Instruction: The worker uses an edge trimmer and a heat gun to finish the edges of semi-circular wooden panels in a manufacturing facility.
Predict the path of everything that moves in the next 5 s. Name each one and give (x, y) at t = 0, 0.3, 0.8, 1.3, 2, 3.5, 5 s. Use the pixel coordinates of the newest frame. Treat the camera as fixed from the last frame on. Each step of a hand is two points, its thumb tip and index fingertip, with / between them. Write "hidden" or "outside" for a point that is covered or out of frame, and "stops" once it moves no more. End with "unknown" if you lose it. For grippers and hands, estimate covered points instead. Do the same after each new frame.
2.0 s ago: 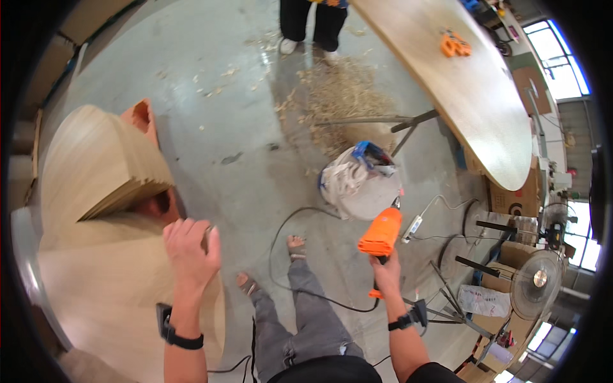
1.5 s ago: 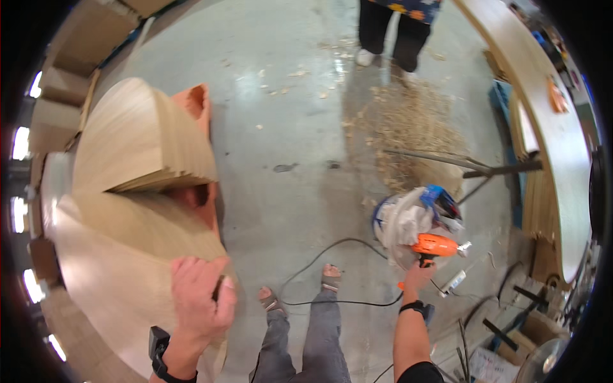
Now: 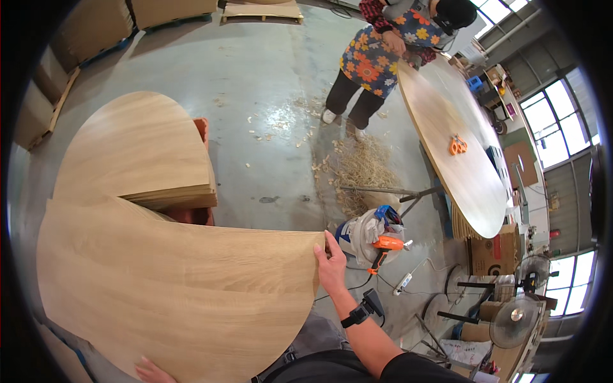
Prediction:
semi-circular wooden panel: (180, 295) (184, 291) (179, 290) (181, 291) (167, 265) (143, 144) (118, 114)
left hand: (145, 358)/(141, 366) (145, 360)/(138, 368) (156, 360)/(142, 364) (164, 365)/(149, 363) (161, 356)/(154, 374) (161, 225)/(176, 240) (187, 77)/(188, 77)
right hand: (318, 246)/(324, 232) (328, 229)/(319, 228) (319, 224)/(311, 230) (326, 223)/(323, 230) (303, 187)/(295, 191) (199, 45)/(198, 52) (68, 124)/(73, 127)

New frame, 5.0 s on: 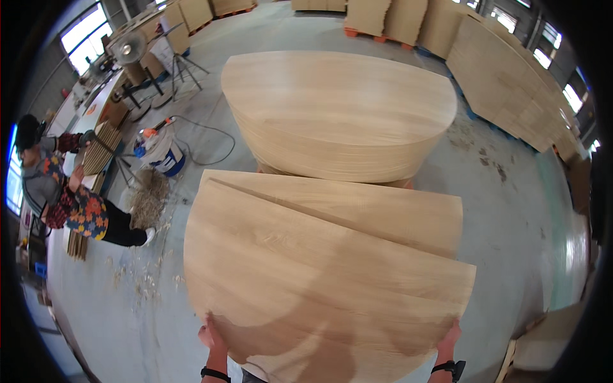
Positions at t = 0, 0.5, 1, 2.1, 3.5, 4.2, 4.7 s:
semi-circular wooden panel: (321, 295) (339, 256) (326, 250) (149, 235) hidden hidden hidden
left hand: (207, 314)/(214, 323) (247, 300)/(245, 309) (254, 295)/(250, 304) outside (60, 316)/(62, 316) (50, 287)/(52, 287) (49, 277)/(51, 277)
right hand: (458, 317)/(449, 316) (457, 254)/(455, 257) (453, 243)/(451, 244) (167, 342)/(176, 340) (52, 283)/(55, 283) (55, 278)/(59, 280) (50, 270)/(54, 273)

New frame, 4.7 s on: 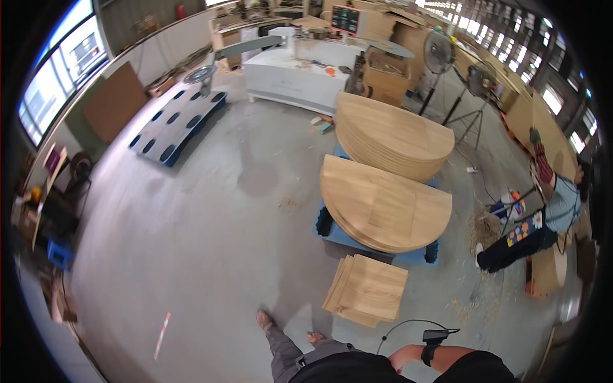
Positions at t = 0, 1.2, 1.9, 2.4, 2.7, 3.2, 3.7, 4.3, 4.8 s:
small square wooden board: (392, 211) (392, 211) (393, 194) (402, 230) (393, 273) (402, 253) (402, 253) (402, 253) hidden
semi-circular wooden panel: (383, 206) (383, 206) (383, 206) (383, 206) (383, 206) (386, 218) (385, 215) (385, 163) (307, 93)
left hand: outside (356, 137)/(356, 137) (376, 179)/(380, 175) (390, 202)/(394, 202) (366, 190)/(368, 188) (363, 172)/(362, 166) (371, 172)/(365, 168) (378, 132)/(367, 132) (265, 80)/(257, 88)
right hand: (387, 377)/(381, 376) (380, 234)/(379, 236) (368, 221)/(365, 229) (360, 237)/(360, 247) (348, 271)/(347, 278) (368, 256)/(367, 261) (385, 265)/(377, 268) unknown

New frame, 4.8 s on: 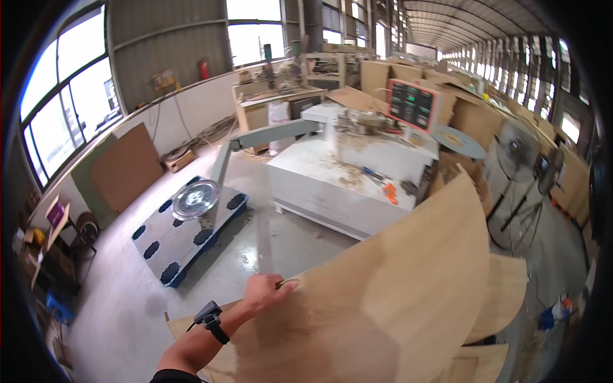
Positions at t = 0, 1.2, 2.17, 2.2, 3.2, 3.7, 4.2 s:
semi-circular wooden panel: (374, 311) (202, 155) (253, 127) (255, 123) (277, 141) (262, 142) (242, 158)
orange edge trimmer: (391, 193) (391, 193) (391, 193) (391, 193) (393, 193) (372, 180) (319, 161)
left hand: (294, 282)/(279, 287) (214, 196)/(204, 191) (270, 185)/(262, 177) (276, 181)/(269, 173) (303, 180)/(297, 179) stops

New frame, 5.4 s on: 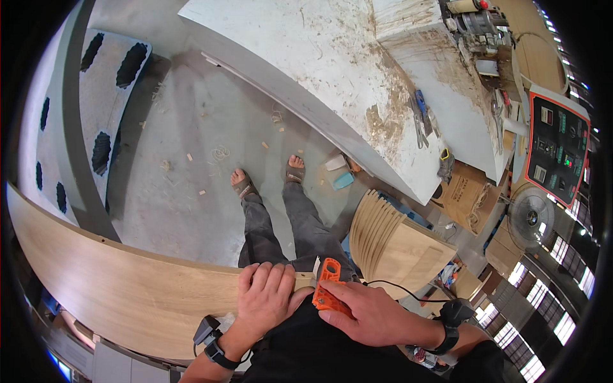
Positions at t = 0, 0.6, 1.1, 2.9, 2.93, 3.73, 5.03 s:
semi-circular wooden panel: (144, 297) (146, 297) (145, 298) (147, 305) (145, 305) (110, 270) (123, 230)
orange edge trimmer: (329, 287) (338, 283) (351, 277) (395, 268) (398, 267) (334, 244) (200, 31)
left hand: (309, 288)/(289, 269) (307, 291)/(291, 273) (305, 288)/(288, 272) (298, 282)/(307, 272) (297, 280)/(307, 271) (182, 91)/(174, 69) (213, 329)/(210, 316)
right hand: (326, 315)/(327, 283) (330, 313)/(328, 282) (329, 306)/(325, 276) (358, 276)/(344, 252) (361, 274)/(344, 250) (339, 206)/(322, 177) (193, 49)/(208, 34)

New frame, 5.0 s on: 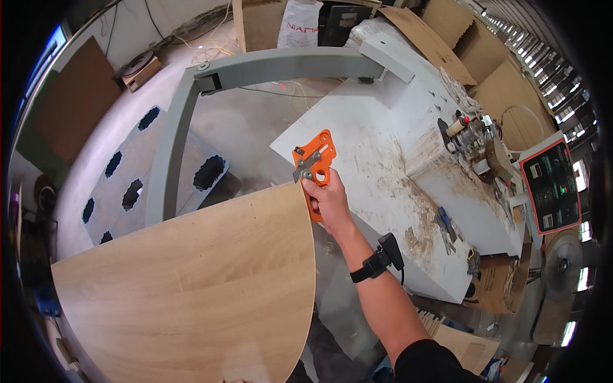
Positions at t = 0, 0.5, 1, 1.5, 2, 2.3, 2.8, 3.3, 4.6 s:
semi-circular wooden panel: (196, 297) (177, 292) (171, 298) (189, 316) (226, 356) (248, 344) (229, 329) (229, 329) (275, 350)
orange edge trimmer: (313, 170) (281, 190) (220, 254) (244, 295) (336, 344) (373, 354) outside (413, 375) outside
left hand: outside (268, 369)/(262, 355) (119, 360)/(105, 354) outside outside outside/(298, 376) outside outside/(388, 379) (346, 382)/(345, 373)
right hand: (306, 181)/(312, 173) (273, 202)/(281, 190) (214, 267)/(221, 254) (240, 304)/(247, 298) (331, 355)/(336, 343) (367, 369)/(373, 355) outside (454, 366)/(416, 369) outside/(387, 382)

